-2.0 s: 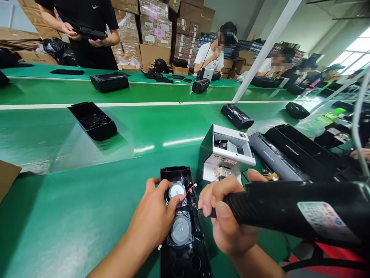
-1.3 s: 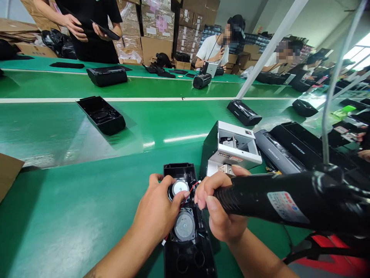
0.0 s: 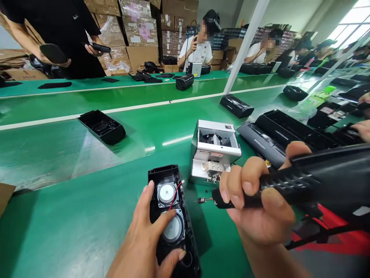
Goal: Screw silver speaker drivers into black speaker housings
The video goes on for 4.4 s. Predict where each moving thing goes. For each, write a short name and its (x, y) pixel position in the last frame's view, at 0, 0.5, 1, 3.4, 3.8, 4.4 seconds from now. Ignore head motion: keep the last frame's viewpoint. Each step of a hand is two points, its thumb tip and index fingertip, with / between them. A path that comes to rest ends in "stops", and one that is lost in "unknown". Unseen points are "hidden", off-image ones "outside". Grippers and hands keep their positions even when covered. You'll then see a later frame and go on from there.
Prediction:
black electric screwdriver: (306, 181) (293, 172) (288, 169) (231, 150) (222, 161) (209, 161)
black speaker housing with two silver drivers: (172, 219) (172, 219) (171, 217) hidden (177, 201) (177, 201)
left hand: (169, 234)/(171, 211) (171, 235)/(170, 219) (173, 232)/(173, 217) unknown
right hand: (268, 185)/(297, 147) (253, 184)/(270, 154) (248, 183)/(261, 153) (193, 169)/(207, 148) (183, 179)/(198, 155) (180, 181)/(191, 172)

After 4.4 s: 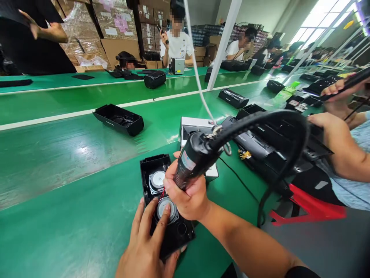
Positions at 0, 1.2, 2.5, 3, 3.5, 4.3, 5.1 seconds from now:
black electric screwdriver: (192, 161) (245, 254) (241, 237) (235, 244) (248, 210) (268, 156) (233, 248)
black speaker housing with two silver drivers: (165, 204) (168, 203) (167, 204) (167, 204) (163, 207) (139, 218) (140, 219)
left hand: (167, 237)/(168, 207) (169, 243)/(171, 209) (174, 244)/(170, 209) (175, 245)/(171, 208) (164, 246)/(164, 207) (146, 238)/(161, 231) (146, 238)/(161, 213)
right hand: (164, 185)/(174, 174) (201, 271)/(216, 250) (204, 239)/(228, 201) (185, 231)/(195, 222) unknown

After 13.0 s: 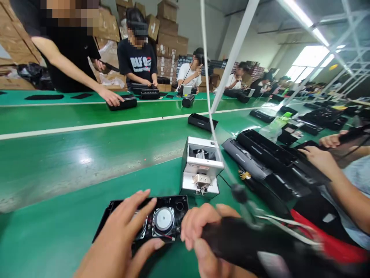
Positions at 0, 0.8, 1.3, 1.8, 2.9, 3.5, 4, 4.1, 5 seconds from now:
black electric screwdriver: hidden (251, 159) (250, 158) (228, 224) hidden (305, 252) (269, 162) (244, 150) (226, 210)
black speaker housing with two silver drivers: (145, 221) (154, 242) (159, 239) (156, 240) (155, 240) (160, 234) (160, 234) (160, 234) (158, 239)
left hand: (160, 232)/(160, 200) (131, 231)/(131, 209) (140, 224)/(140, 194) (145, 231)/(157, 208) (149, 232)/(157, 208) (158, 223)/(166, 227) (198, 158)/(201, 160) (204, 155)/(206, 155) (151, 233)/(162, 214)

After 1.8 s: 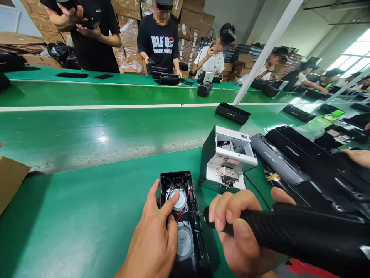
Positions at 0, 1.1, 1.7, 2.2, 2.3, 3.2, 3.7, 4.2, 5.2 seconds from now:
black electric screwdriver: (301, 232) hidden outside (348, 163) (303, 145) (312, 217) (321, 218) (319, 228) (309, 228)
left hand: (165, 213)/(177, 193) (170, 216)/(178, 194) (178, 208)/(184, 213) (230, 149)/(232, 151) (235, 147)/(236, 147) (173, 216)/(185, 201) (184, 225)/(197, 232) (190, 224)/(196, 231) (189, 224)/(196, 230)

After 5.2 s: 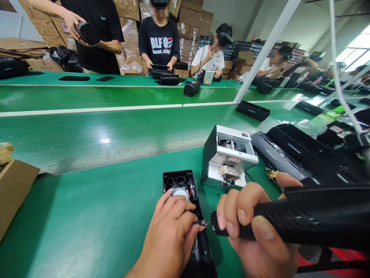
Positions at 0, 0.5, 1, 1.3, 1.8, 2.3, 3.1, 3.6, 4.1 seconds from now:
black electric screwdriver: (304, 220) (301, 223) (275, 205) (268, 200) (268, 214) (286, 204) (320, 185) (281, 172) (253, 170)
black speaker housing with two silver drivers: (185, 224) (185, 223) (185, 221) (185, 221) (186, 222) (183, 219) (188, 215) stops
left hand: (192, 221)/(199, 227) (201, 230)/(196, 209) (192, 236)/(186, 193) (190, 234)/(186, 193) (189, 232)/(185, 191) (180, 218)/(178, 191) (183, 211)/(178, 184) (181, 215)/(178, 184) (180, 213)/(178, 184)
right hand: (262, 213)/(284, 180) (254, 216)/(278, 183) (225, 201)/(245, 176) (218, 197)/(236, 173) (207, 208)/(225, 192) unknown

